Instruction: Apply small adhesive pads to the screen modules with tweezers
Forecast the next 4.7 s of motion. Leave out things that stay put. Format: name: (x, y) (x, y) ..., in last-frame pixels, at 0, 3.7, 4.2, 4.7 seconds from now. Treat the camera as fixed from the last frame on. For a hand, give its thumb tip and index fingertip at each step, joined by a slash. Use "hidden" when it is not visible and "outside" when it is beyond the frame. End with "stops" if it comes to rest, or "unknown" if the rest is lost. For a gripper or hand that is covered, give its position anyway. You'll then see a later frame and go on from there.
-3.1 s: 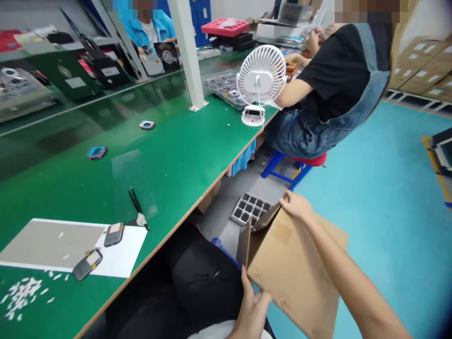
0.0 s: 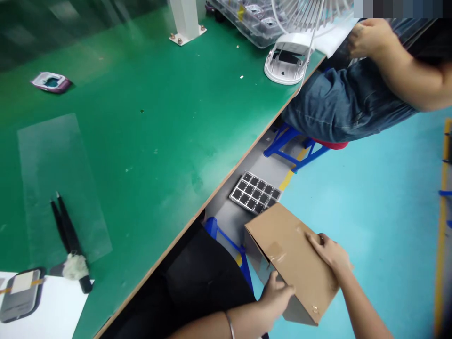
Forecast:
brown cardboard box: (293, 259) (235, 207) (236, 208) (247, 211)
right hand: (308, 237)/(314, 244) (248, 215)/(248, 212) (250, 229)/(251, 227) (258, 226)/(260, 225)

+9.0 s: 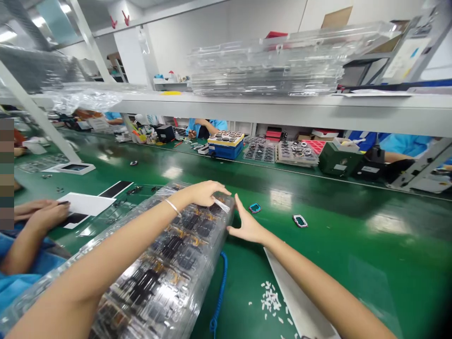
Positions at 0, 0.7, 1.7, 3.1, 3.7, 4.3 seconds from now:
strip of clear plastic wrap: (220, 203) (234, 197) (236, 206) hidden (178, 167) (198, 162)
left hand: (212, 198)/(231, 196) (233, 196)/(231, 193) (240, 203)/(238, 203) unknown
right hand: (225, 226)/(233, 194) (228, 202)/(228, 200) (230, 209)/(231, 210) (224, 199)/(222, 202) (228, 200)/(224, 203) (223, 197)/(226, 193)

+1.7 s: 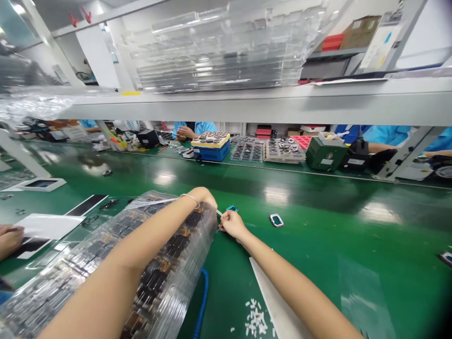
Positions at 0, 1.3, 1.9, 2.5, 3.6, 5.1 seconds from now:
stack of clear plastic trays of screen modules: (145, 273) (145, 273) (145, 273) (145, 273) (146, 276) outside
strip of clear plastic wrap: (219, 213) hidden (153, 175) (172, 168) (164, 184) hidden
right hand: (215, 216)/(216, 216) (204, 207)/(203, 210) (208, 208)/(205, 212) (201, 205)/(206, 199) (182, 198)/(188, 200) outside

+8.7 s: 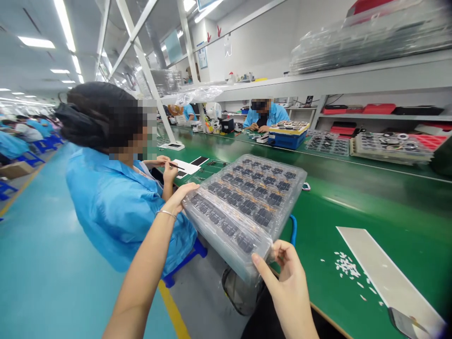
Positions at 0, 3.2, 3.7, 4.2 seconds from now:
stack of clear plastic trays of screen modules: (245, 207) (238, 197) stops
small blue device casing: hidden (287, 165) (299, 160) (289, 161)
small white-rimmed device casing: (273, 169) (273, 169) (273, 169) (272, 159)
right hand: (258, 254)/(271, 254) (295, 163)/(293, 161) (278, 168)/(276, 165) (266, 164)/(265, 159)

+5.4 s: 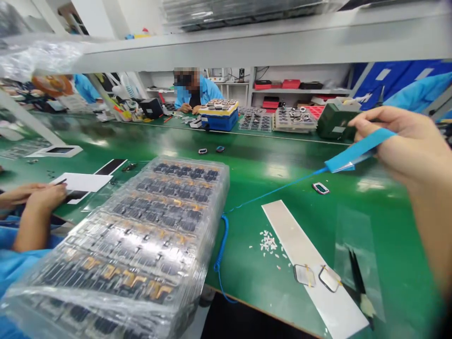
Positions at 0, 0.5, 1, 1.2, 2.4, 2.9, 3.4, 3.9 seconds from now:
stack of clear plastic trays of screen modules: (141, 240) (147, 242) (163, 247) (167, 247) (167, 257) stops
blue anti-static wrist strap with coiled cord: (353, 154) (375, 169) (228, 217) (232, 220) hidden (280, 215) (255, 191) (255, 191)
right hand: (351, 124)/(355, 124) (377, 139)/(359, 148) (225, 214)/(229, 211) (226, 224)/(228, 218) unknown

